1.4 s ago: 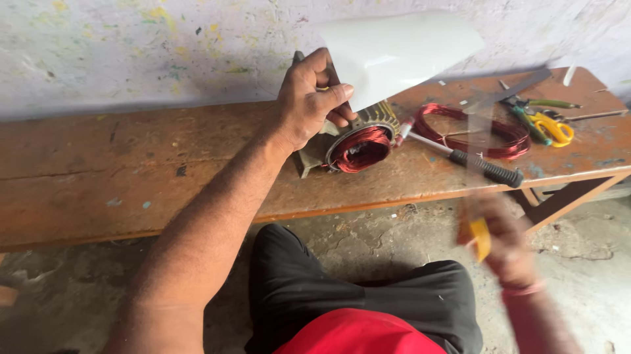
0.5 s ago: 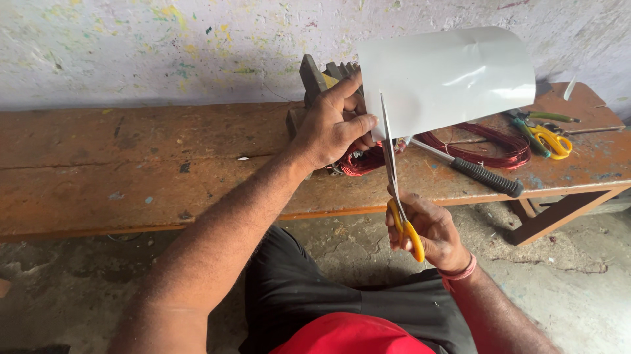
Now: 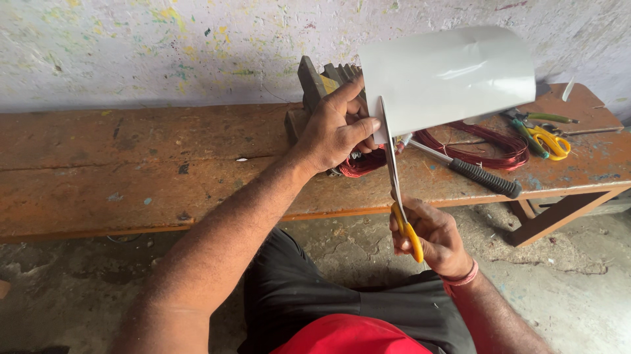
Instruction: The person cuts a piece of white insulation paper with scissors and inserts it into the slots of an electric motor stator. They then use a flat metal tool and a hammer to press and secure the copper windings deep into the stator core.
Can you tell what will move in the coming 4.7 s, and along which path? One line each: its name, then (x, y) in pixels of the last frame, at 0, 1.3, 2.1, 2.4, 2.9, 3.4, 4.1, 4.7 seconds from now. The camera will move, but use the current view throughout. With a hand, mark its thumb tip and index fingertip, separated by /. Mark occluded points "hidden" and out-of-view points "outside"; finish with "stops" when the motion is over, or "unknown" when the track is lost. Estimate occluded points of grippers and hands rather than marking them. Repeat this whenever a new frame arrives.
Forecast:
large yellow-handled scissors: (397, 194) (404, 199) (410, 195) (412, 183) (455, 155) (523, 163) (461, 188) (419, 174)
white insulation paper sheet: (449, 79) (439, 90) (446, 106) (448, 174) (447, 231) (469, 186) (467, 128) (467, 128)
narrow white paper strip: hidden (384, 135) (396, 138) (398, 132) (418, 202) (434, 206) (412, 87) (394, 90)
left hand: (375, 122)/(373, 69) (378, 121)/(379, 66) (393, 130)/(393, 102) (397, 122)/(394, 126) (413, 212)/(408, 212) (442, 177)/(436, 175) (421, 80)/(418, 72) (391, 87)/(393, 96)
right hand: (404, 244)/(395, 196) (408, 249)/(403, 204) (409, 244)/(406, 199) (412, 228)/(409, 193) (447, 172)/(451, 155) (503, 200)/(506, 171) (464, 232)/(453, 192) (424, 220)/(416, 176)

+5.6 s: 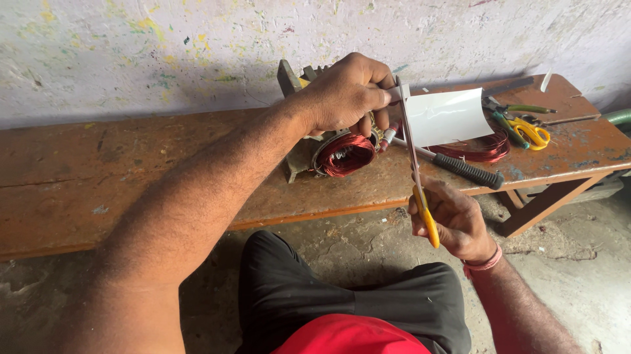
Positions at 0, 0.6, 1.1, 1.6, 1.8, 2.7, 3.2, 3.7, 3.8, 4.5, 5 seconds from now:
large yellow-handled scissors: (416, 177) (457, 122) (453, 123) (458, 128) stops
narrow white paper strip: (393, 94) (348, 129) (318, 177) (337, 203) (336, 199) (345, 199) hidden hidden hidden hidden (345, 201)
left hand: (388, 94)/(391, 105) (361, 133)/(361, 135) (308, 213)/(314, 204) (336, 204)/(331, 196) (342, 200)/(336, 195) (339, 205)/(339, 197) (329, 201)/(331, 201) (336, 201)/(336, 197) (331, 199)/(333, 196) (335, 204)/(334, 204) (343, 211)/(317, 208)
right hand: (421, 231)/(419, 177) (462, 143)/(468, 131) (468, 140)/(461, 133) (356, 222)/(358, 197) (351, 205)/(345, 183) (357, 203)/(352, 196) (356, 206)/(350, 200) (356, 202)/(353, 199) (354, 204)/(352, 199) (361, 203)/(355, 200) (363, 205)/(379, 199)

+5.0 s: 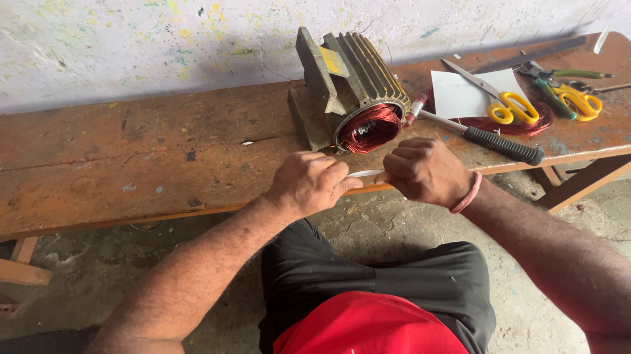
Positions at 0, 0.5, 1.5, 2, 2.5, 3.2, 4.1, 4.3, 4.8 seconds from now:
narrow white paper strip: (363, 174) (376, 161) (371, 153) (369, 150) (367, 157) (359, 154) (367, 156) (378, 155) (374, 153)
left hand: (361, 184)/(334, 181) (345, 175)/(340, 180) (328, 161)/(308, 176) stops
right hand: (382, 179)/(400, 172) (403, 181)/(416, 183) (377, 160)/(366, 145) (381, 162)/(363, 143) (362, 158)/(356, 139) (355, 158)/(354, 135) (368, 162)/(364, 133) (378, 161)/(364, 139) (373, 159)/(360, 135)

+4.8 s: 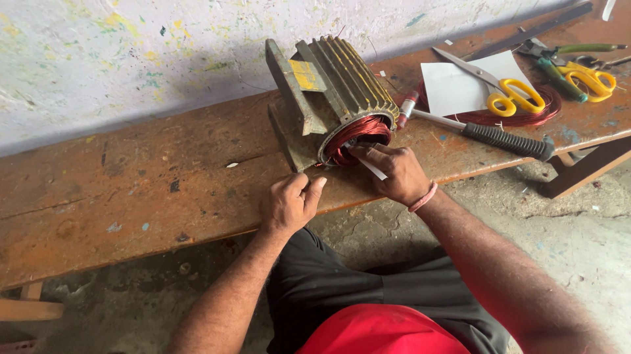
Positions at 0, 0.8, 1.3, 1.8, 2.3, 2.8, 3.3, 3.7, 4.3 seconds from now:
narrow white paper strip: (369, 164) (372, 164) (377, 166) (378, 167) (364, 179) (364, 184) (359, 185) (361, 188) (363, 192)
left hand: (323, 179)/(302, 196) (365, 186)/(342, 147) (370, 188)/(348, 150) (371, 190)/(347, 150) (251, 44)/(255, 47) (313, 57)/(309, 62) (314, 60)/(311, 65) (317, 62)/(314, 67) (315, 49)/(314, 55)
right hand: (368, 170)/(350, 147) (358, 162)/(354, 150) (368, 162)/(357, 149) (367, 159)/(353, 147) (362, 169)/(350, 150) (360, 171)/(350, 155) (356, 171)/(346, 156) (352, 169)/(346, 154) (360, 174)/(349, 157)

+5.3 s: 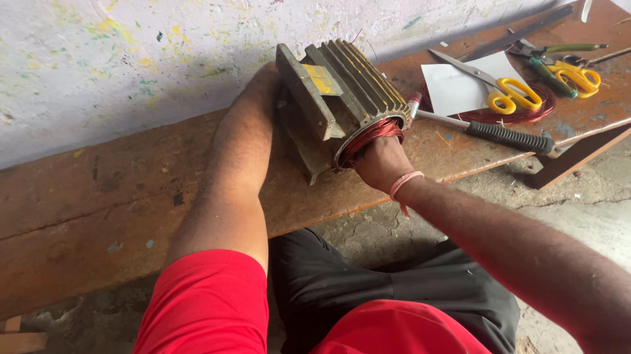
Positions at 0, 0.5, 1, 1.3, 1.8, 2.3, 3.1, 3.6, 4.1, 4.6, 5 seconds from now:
left hand: (312, 62)/(312, 68) (318, 54)/(317, 61) (317, 57)/(318, 63) (310, 42)/(312, 47) (309, 42)/(311, 47) (302, 54)/(307, 59) (282, 67)/(300, 73) (287, 67)/(303, 75) (286, 65)/(300, 80) (288, 67)/(295, 78) (288, 72)/(296, 79)
right hand: (365, 158)/(367, 161) (360, 156)/(361, 157) (362, 149)/(360, 149) (360, 155)/(358, 153) (361, 159)/(361, 159) (364, 166)/(363, 156) (342, 180)/(352, 156) (343, 179)/(354, 156) (356, 164)/(356, 156) (341, 171)/(354, 155) (327, 163)/(347, 152)

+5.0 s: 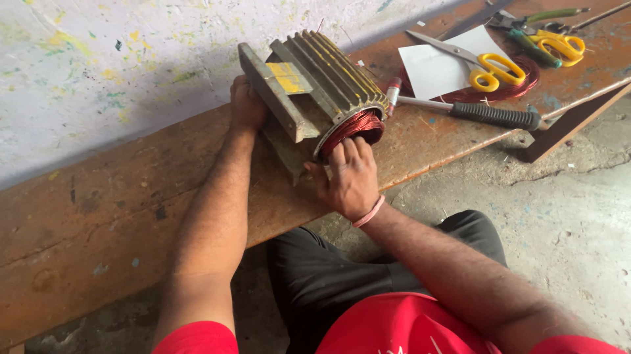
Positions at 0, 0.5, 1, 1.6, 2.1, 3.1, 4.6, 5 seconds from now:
narrow white paper strip: hidden (357, 158) hidden hidden hidden hidden (371, 162) (371, 162)
red-tipped hammer with black grip: (456, 109) (456, 109) (456, 109) (456, 109) (456, 109) (456, 109) (396, 213) (402, 208)
left hand: (262, 73)/(272, 79) (251, 54)/(267, 69) (275, 43)/(279, 65) (276, 37)/(278, 55) (239, 51)/(267, 56) (258, 66)/(278, 70) (331, 139)/(289, 106) (330, 139)/(296, 121)
right hand: (311, 164)/(329, 151) (368, 151)/(369, 149) (345, 148)/(347, 150) (340, 152)/(345, 155) (336, 192)/(338, 153) (327, 170)/(340, 153) (388, 222)/(392, 177) (384, 219)/(395, 176)

